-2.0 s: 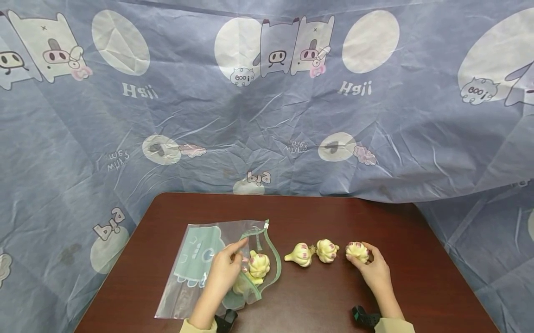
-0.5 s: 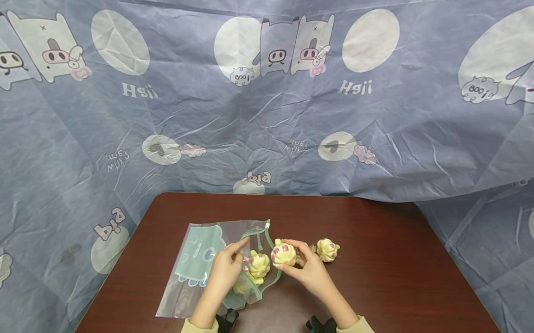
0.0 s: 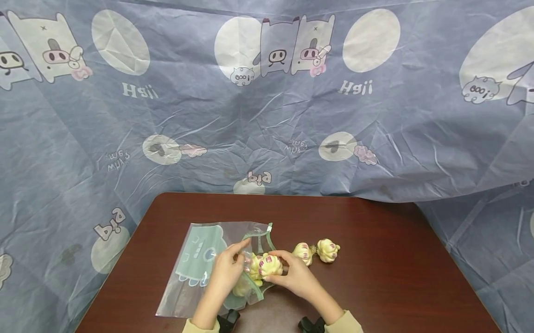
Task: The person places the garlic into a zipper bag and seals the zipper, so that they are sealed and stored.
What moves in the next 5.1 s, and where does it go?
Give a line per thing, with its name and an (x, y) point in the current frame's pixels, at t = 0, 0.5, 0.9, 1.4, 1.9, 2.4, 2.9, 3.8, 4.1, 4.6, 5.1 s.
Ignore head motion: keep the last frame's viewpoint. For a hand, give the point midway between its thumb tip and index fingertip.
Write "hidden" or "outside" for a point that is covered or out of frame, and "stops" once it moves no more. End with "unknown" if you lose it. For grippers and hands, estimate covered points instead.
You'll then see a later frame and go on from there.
garlic bulb: (270, 266) (258, 268) (253, 270) stops
right hand: (273, 265) (258, 268) (256, 273) (258, 270) (270, 265) (301, 247) (328, 239) (333, 243) (330, 245) stops

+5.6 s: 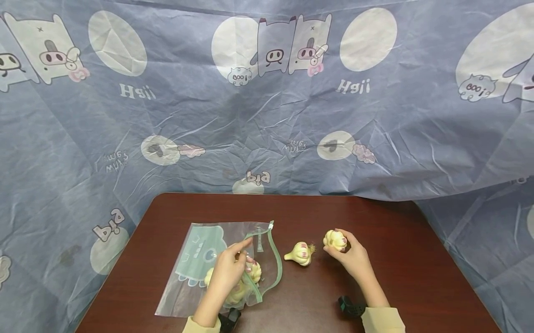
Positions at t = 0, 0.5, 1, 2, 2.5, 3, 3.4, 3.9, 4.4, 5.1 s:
garlic bulb: (335, 240) (322, 235) (293, 243) (266, 265) (262, 272) (257, 275) stops
right hand: (337, 238) (323, 233) (293, 241) (266, 266) (263, 273) (259, 276) (259, 275) (265, 263) (294, 243) (313, 242)

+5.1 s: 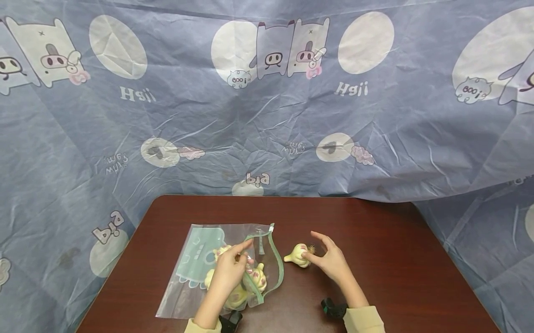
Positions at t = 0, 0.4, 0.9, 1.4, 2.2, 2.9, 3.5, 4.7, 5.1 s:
garlic bulb: (300, 255) (300, 254) (300, 254) (301, 253) (308, 248) (306, 241) (293, 242) (261, 257) (259, 255)
right hand: (313, 243) (306, 248) (302, 252) (304, 252) (311, 245) (310, 239) (296, 241) (261, 257) (260, 253)

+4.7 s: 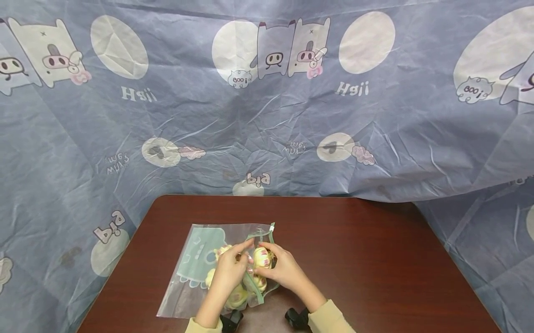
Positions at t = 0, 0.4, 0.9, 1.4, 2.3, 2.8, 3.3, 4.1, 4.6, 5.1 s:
clear zipper bag with green print: (220, 269) (220, 269) (221, 270) (222, 270) (222, 270) (224, 269) (225, 269) (227, 270) (232, 269) (233, 269)
left hand: (255, 247) (256, 247) (257, 248) (260, 249) (260, 249) (262, 250) (263, 251) (270, 261) (267, 302) (272, 315)
right hand: (262, 257) (260, 253) (263, 253) (261, 256) (285, 237) (287, 230) (280, 233) (285, 235) (290, 236) (292, 237)

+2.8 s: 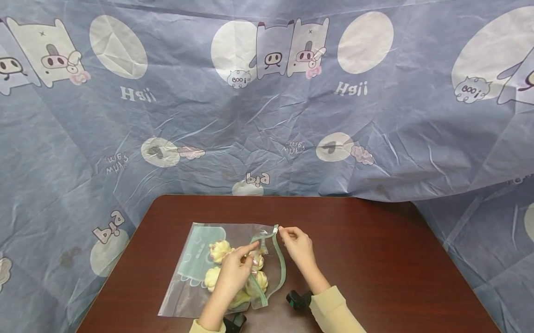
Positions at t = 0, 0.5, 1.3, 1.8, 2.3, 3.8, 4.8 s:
clear zipper bag with green print: (224, 269) (224, 269) (227, 269) (231, 268) (233, 268) (238, 274) (236, 273)
left hand: (261, 250) (262, 251) (269, 261) (267, 302) (271, 315) outside (293, 228)
right hand: (287, 230) (279, 233) (285, 235) (289, 236) (291, 237) (298, 237) (298, 240)

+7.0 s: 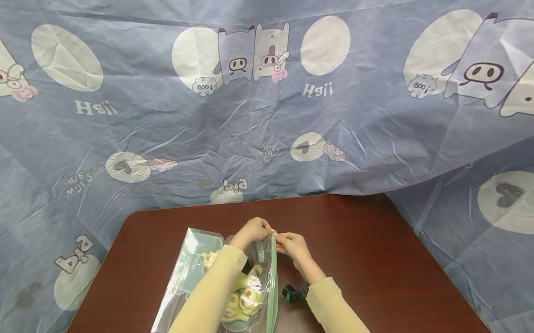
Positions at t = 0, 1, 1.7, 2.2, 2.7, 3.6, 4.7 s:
clear zipper bag with green print: (219, 283) (219, 283) (219, 282) (220, 283) (220, 283) (225, 285) (243, 282)
left hand: (278, 235) (281, 235) (282, 234) (283, 235) (282, 236) (277, 225) (194, 277)
right hand: (280, 236) (279, 264) (272, 303) outside unknown

